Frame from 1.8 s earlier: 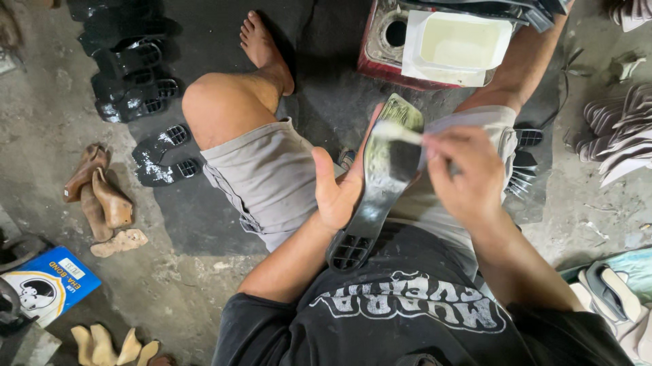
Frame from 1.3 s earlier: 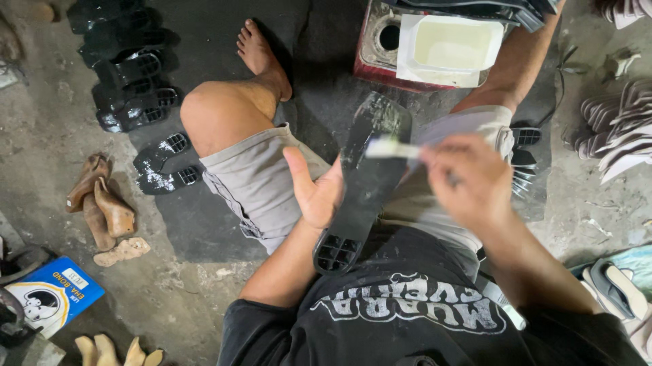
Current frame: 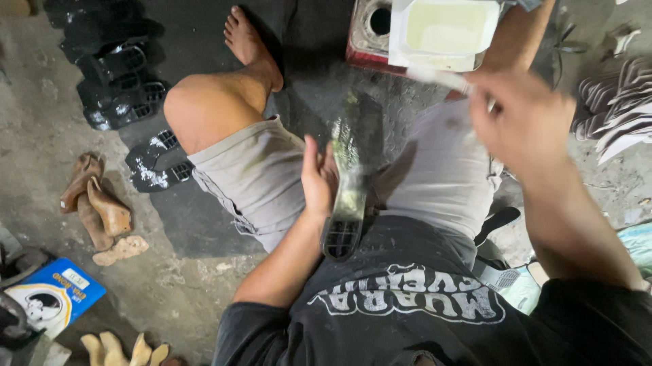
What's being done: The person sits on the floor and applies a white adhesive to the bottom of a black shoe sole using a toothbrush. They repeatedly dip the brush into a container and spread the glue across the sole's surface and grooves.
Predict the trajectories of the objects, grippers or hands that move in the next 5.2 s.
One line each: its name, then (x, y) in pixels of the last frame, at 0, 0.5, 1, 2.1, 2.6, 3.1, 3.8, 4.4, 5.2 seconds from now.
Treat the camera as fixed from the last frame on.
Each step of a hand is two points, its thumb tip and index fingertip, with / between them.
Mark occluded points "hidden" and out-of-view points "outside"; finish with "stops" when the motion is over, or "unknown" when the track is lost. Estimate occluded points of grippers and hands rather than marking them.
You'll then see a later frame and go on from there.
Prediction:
white and blue toothbrush: (458, 83) (486, 90) (399, 175) (427, 128) (458, 167) (476, 31) (435, 139) (439, 136) (414, 132)
black shoe sole: (348, 178) (356, 151) (370, 144) (365, 135) (359, 87) (349, 90) (326, 78) (279, 156) (332, 203)
left hand: (302, 133)/(350, 120) (287, 132)/(358, 111) (277, 140)/(369, 112) (258, 142)/(356, 94) (330, 148)/(373, 105) (351, 150)/(362, 119) (361, 175)/(356, 142) (371, 181)/(350, 121) (356, 150)/(352, 131)
right hand: (475, 97)/(468, 90) (503, 101)/(497, 90) (420, 163)/(411, 155) (436, 140)/(437, 136) (406, 188)/(412, 161) (492, 45)/(488, 40) (439, 148)/(439, 136) (449, 135)/(455, 130) (418, 141)/(421, 131)

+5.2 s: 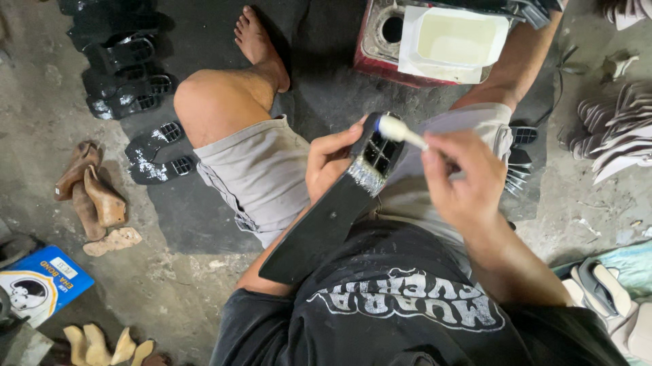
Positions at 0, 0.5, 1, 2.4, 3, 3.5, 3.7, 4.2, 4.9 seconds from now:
white and blue toothbrush: (420, 143) (444, 104) (448, 104) outside (520, 77) (541, 68) (514, 107) (437, 170) (469, 120)
black shoe sole: (334, 208) (154, 114) (188, 190) (191, 196) stops
black shoe sole: hidden hidden hidden outside (356, 102) (385, 168) (395, 161) (412, 167) (403, 173)
left hand: (362, 157)/(359, 139) (164, 146)/(147, 113) (199, 197)/(191, 186) (288, 142)/(263, 119) (324, 117)/(388, 74) (355, 138)/(407, 125) (329, 124)/(407, 105) (337, 131)/(412, 103) (316, 143)/(411, 133)
right hand: (423, 153)/(426, 143) (451, 115)/(451, 108) (459, 121)/(459, 111) outside (519, 99)/(531, 78) (557, 79)/(553, 71) (526, 119)/(522, 105) (454, 164)/(450, 159) (481, 136)/(479, 126)

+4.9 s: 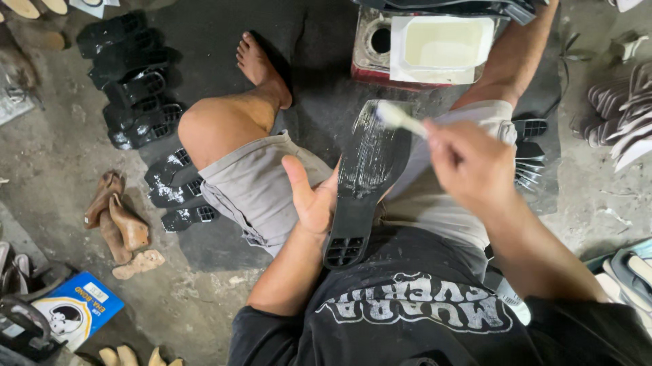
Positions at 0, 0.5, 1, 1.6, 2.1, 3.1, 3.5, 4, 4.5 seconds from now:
white and blue toothbrush: (418, 128) (449, 119) (429, 123) (409, 193) (471, 54) (411, 145) (401, 196) (425, 207) (448, 97)
black shoe sole: (365, 183) (358, 186) (369, 185) (354, 176) (380, 174) (379, 165) (370, 147) (352, 130) (353, 119)
left hand: (279, 162)/(369, 144) (269, 168)/(363, 146) (277, 165)/(369, 138) (269, 160)/(352, 132) (315, 157)/(379, 143) (288, 167)/(370, 119) (278, 162)/(354, 109) (264, 153)/(335, 98) (359, 180)/(353, 130)
right hand: (432, 143)/(427, 133) (461, 131)/(456, 117) (443, 135)/(441, 126) (432, 177)/(428, 174) (501, 68)/(492, 61) (424, 157)/(421, 153) (415, 188)/(413, 182) (409, 217)/(406, 187) (446, 122)/(452, 102)

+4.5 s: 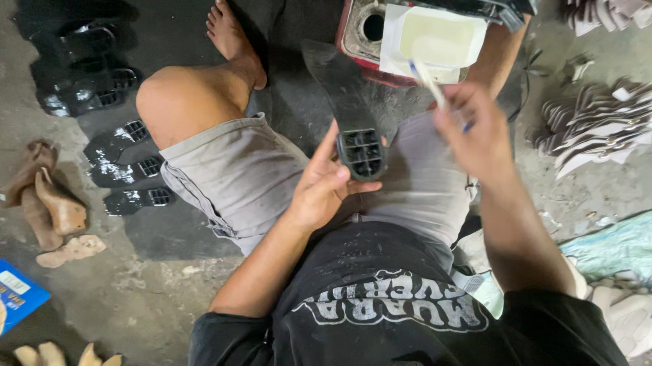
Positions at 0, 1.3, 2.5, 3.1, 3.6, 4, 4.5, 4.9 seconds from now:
white and blue toothbrush: (438, 96) (409, 170) (403, 140) (427, 103) (432, 78) outside outside (567, 17)
black shoe sole: (344, 107) (274, 108) (304, 199) (151, 132) (160, 211) stops
black shoe sole: hidden hidden hidden hidden hidden hidden outside (481, 41)
left hand: (346, 172)/(342, 118) (329, 185)/(318, 122) (368, 161)/(337, 153) (142, 149)/(140, 126) (182, 217)/(179, 214) (236, 166)/(240, 156) (213, 155)/(176, 131) (289, 131)/(262, 103)
right hand: (434, 120)/(441, 101) (425, 164)/(429, 160) (412, 144)/(416, 138) (431, 110)/(430, 99) (444, 98)/(444, 82) (539, 11)/outside outside unknown

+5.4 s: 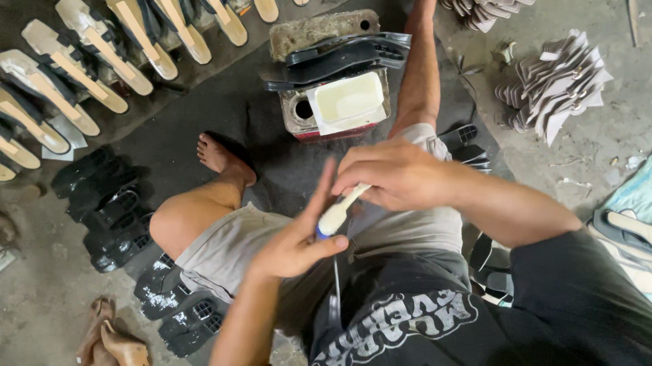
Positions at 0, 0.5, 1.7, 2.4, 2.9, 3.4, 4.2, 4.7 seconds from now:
white and blue toothbrush: (351, 197) (353, 96) (330, 171) (331, 172) (338, 161) (367, 125) (337, 165) (335, 196)
black shoe sole: (338, 254) (309, 242) (315, 236) (307, 236) (306, 237) (318, 241) (321, 210) (307, 201)
left hand: (343, 237)/(334, 173) (282, 217)/(315, 198) (245, 225)/(298, 175) (233, 237)/(297, 193) (231, 238)/(299, 195) (272, 222)/(311, 202) (246, 221)/(310, 180) (234, 226)/(297, 175)
right hand: (350, 190)/(339, 179) (370, 103)/(361, 96) (346, 176)/(338, 168) (346, 176)/(340, 171) (355, 163)/(348, 160) (370, 131)/(367, 129) (349, 173)/(344, 165) (348, 191)/(340, 188)

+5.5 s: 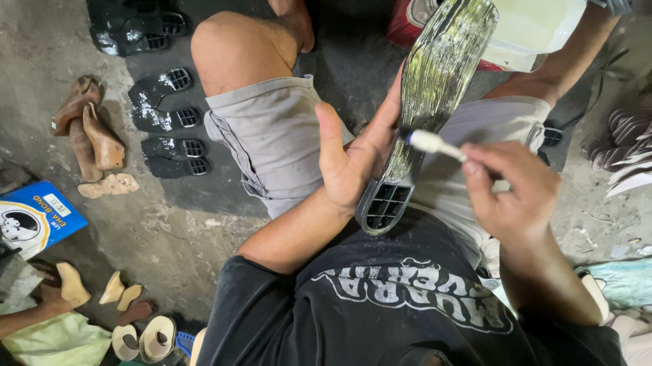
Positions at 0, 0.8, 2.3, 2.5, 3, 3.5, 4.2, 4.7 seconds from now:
white and blue toothbrush: (453, 153) (499, 105) (556, 35) (562, 33) (478, 145) (485, 147) (447, 188) (451, 111)
black shoe sole: (423, 114) (443, 140) (392, 76) (387, 68) (388, 49) (325, 99) (351, 191) (320, 181)
left hand: (314, 106)/(415, 75) (334, 104)/(448, 103) (384, 138)/(394, 105) (380, 131)/(389, 96) (391, 156)/(397, 115) (402, 165)/(400, 96) (416, 148)/(393, 140) (408, 150)/(393, 101)
right hand: (464, 162)/(463, 155) (512, 124)/(515, 117) (563, 57)/(561, 46) (577, 51)/(574, 47) (486, 151)/(491, 137) (497, 146)/(507, 145) (464, 184)/(468, 181) (462, 116)/(468, 106)

